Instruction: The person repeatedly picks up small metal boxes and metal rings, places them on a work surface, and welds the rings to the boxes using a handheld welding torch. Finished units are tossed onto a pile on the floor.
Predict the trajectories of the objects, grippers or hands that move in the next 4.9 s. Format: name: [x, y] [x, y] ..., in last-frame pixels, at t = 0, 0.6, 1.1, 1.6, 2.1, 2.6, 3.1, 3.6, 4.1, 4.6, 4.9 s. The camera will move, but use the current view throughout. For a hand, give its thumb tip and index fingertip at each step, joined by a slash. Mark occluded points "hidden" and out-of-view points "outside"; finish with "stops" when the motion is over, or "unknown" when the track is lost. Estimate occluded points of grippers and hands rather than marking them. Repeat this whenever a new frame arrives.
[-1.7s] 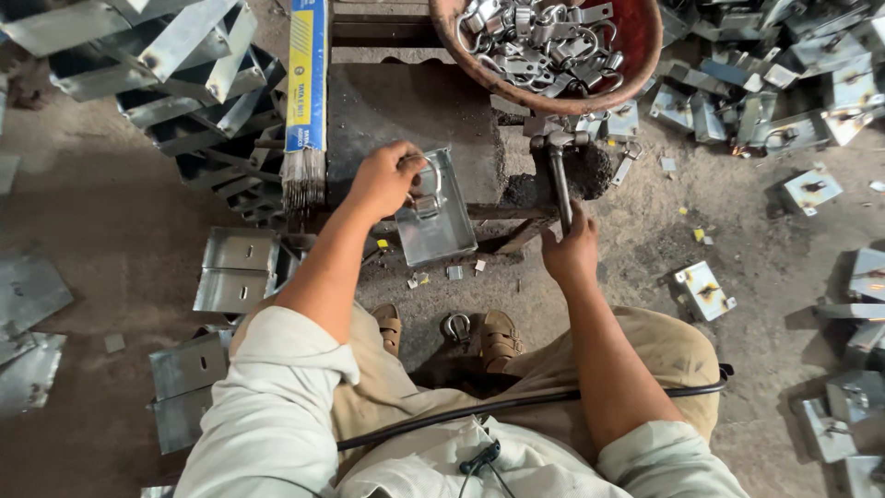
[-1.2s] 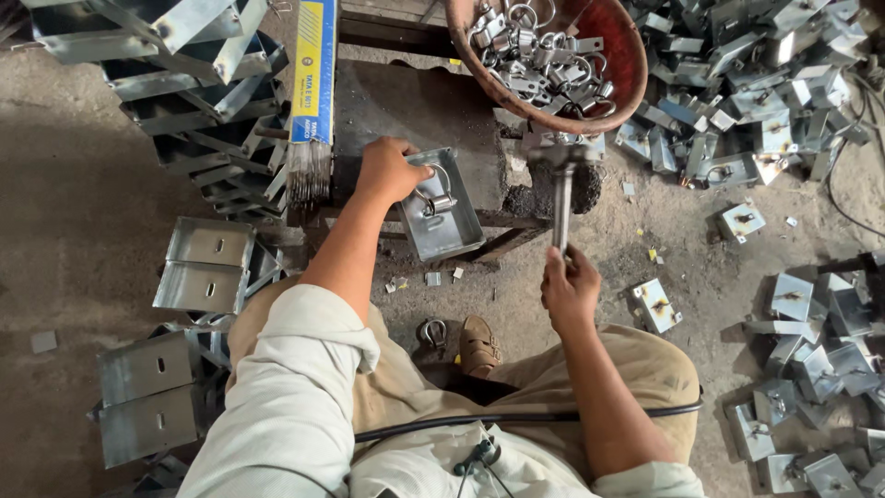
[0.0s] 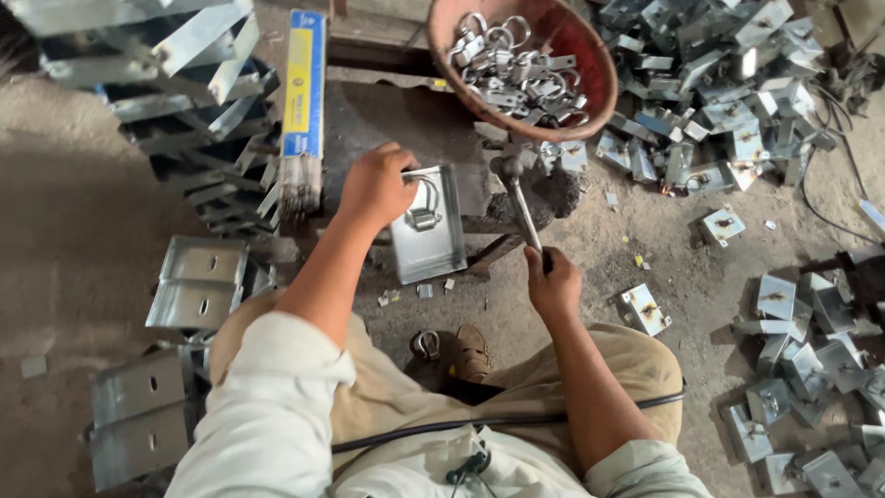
shallow slotted metal box: [426, 224] [408, 170] [400, 174] [404, 171] [399, 179] [395, 176] stops
metal ring with hinged tab: [423, 208] [402, 172] [393, 167] [395, 162] [394, 171] [390, 166] [392, 165] [392, 164] hidden hidden hidden
black welding electrode holder with cable: hidden hidden hidden hidden [703, 226] [493, 209] [453, 224] [447, 224] stops
left hand: [412, 177]/[409, 165] [406, 198]/[399, 183] [390, 160]/[384, 159] [383, 154]/[382, 155] [383, 164]/[381, 159] [383, 159]/[380, 156] [386, 159]/[381, 156] [386, 159]/[383, 156] [383, 157]/[380, 154] [379, 155]/[377, 149] [378, 155]/[372, 153]
right hand: [528, 250]/[538, 256] [527, 253]/[538, 231] [622, 279]/[639, 265] [622, 359]/[604, 358] [750, 251]/[706, 220] [482, 234]/[500, 213] [441, 249]/[466, 220] [435, 252]/[463, 222] [429, 254]/[458, 220] stops

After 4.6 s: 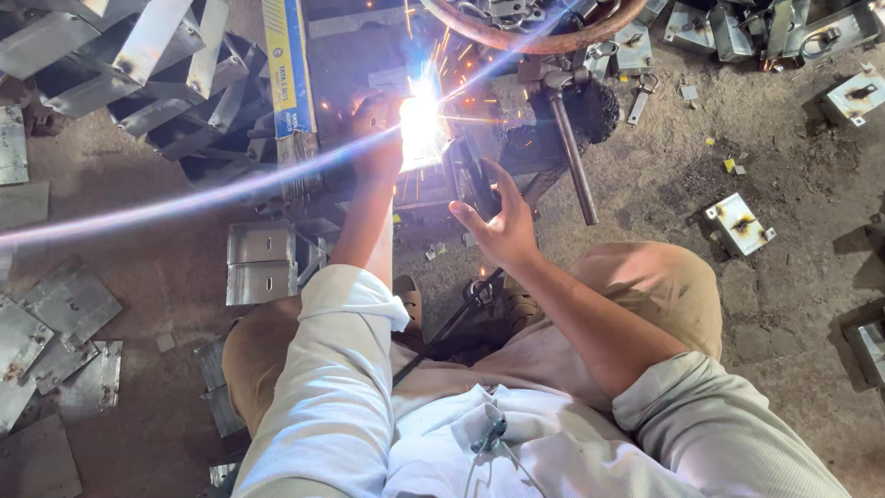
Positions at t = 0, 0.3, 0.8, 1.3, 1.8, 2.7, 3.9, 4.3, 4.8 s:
shallow slotted metal box: [412, 118] [413, 116] [415, 124] [419, 119] [395, 117] [435, 140] [432, 135] [434, 133] [424, 134]
metal ring with hinged tab: hidden hidden [415, 118] [419, 108] [406, 145] [439, 133] hidden hidden hidden
black welding electrode holder with cable: [469, 173] [471, 174] [521, 140] [538, 131] [587, 126] [523, 160] [498, 176] stops
left hand: [400, 101]/[397, 95] [400, 102]/[393, 101] [403, 108]/[373, 94] [469, 170]/[384, 142] [351, 182]/[425, 159] [397, 198]/[378, 110] [394, 192]/[382, 105] [397, 188]/[382, 100] [385, 192]/[370, 102]
right hand: [453, 207]/[484, 159] [454, 206]/[483, 158] [507, 167]/[532, 138] [525, 159]/[551, 130] [579, 153]/[590, 127] [516, 189]/[538, 151] [491, 211]/[510, 171] [499, 208]/[511, 174] [485, 215]/[506, 172]

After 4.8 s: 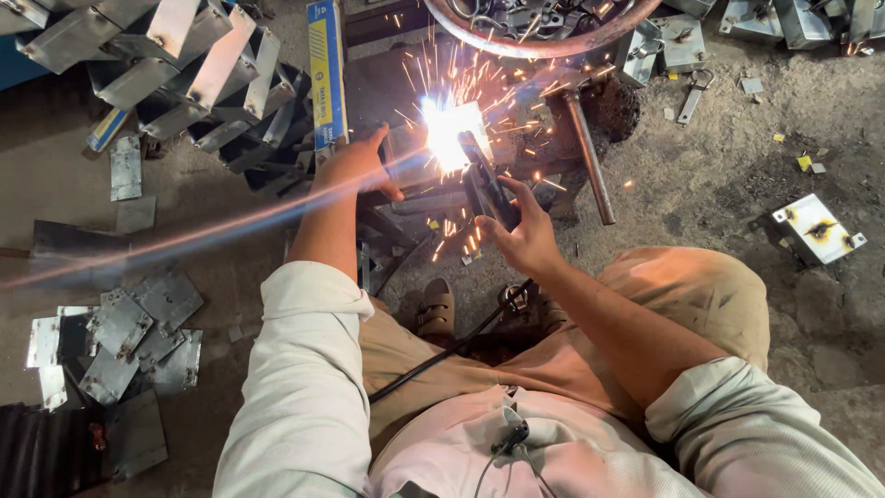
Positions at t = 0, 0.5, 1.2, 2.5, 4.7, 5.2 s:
shallow slotted metal box: [431, 149] [425, 145] [423, 156] [423, 156] [455, 149] outside
metal ring with hinged tab: hidden [422, 142] [408, 153] hidden [465, 134] outside
black welding electrode holder with cable: [485, 184] [504, 164] [437, 220] [432, 209] [812, 378] [799, 400]
left hand: [393, 204]/[381, 123] [395, 202]/[377, 113] [554, 299]/[561, 271] [557, 297]/[568, 283] [462, 204]/[478, 131] outside
right hand: [477, 222]/[501, 180] [508, 193]/[527, 157] [465, 259]/[460, 244] [445, 237]/[436, 227] [840, 373]/[791, 386] [834, 375]/[813, 398]

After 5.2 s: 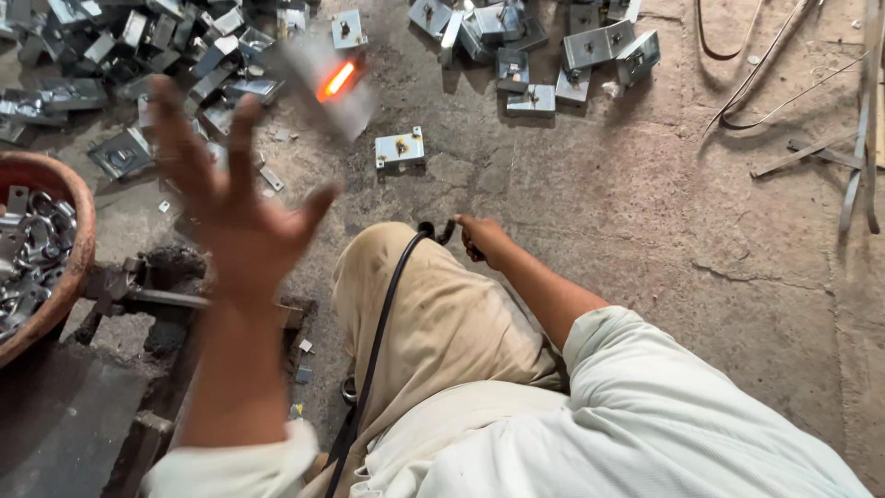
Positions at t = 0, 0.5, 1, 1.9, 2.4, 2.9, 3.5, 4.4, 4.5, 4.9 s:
shallow slotted metal box: [329, 86] [554, 37] hidden hidden hidden hidden hidden hidden hidden hidden
shallow slotted metal box: hidden hidden hidden outside outside outside [115, 480] outside stops
left hand: [325, 194]/[245, 125] [322, 309]/[292, 286] outside outside outside outside outside/[171, 487] [83, 235]/[52, 249] [88, 226]/[55, 240] [101, 237]/[76, 227]
right hand: [458, 215]/[469, 235] [448, 197]/[460, 212] [327, 210]/[342, 222] [225, 377]/[232, 378] [206, 408]/[221, 406] [164, 390]/[182, 388] [187, 425]/[193, 418] [172, 427]/[174, 409] [178, 430]/[181, 410] [177, 432]/[177, 419]

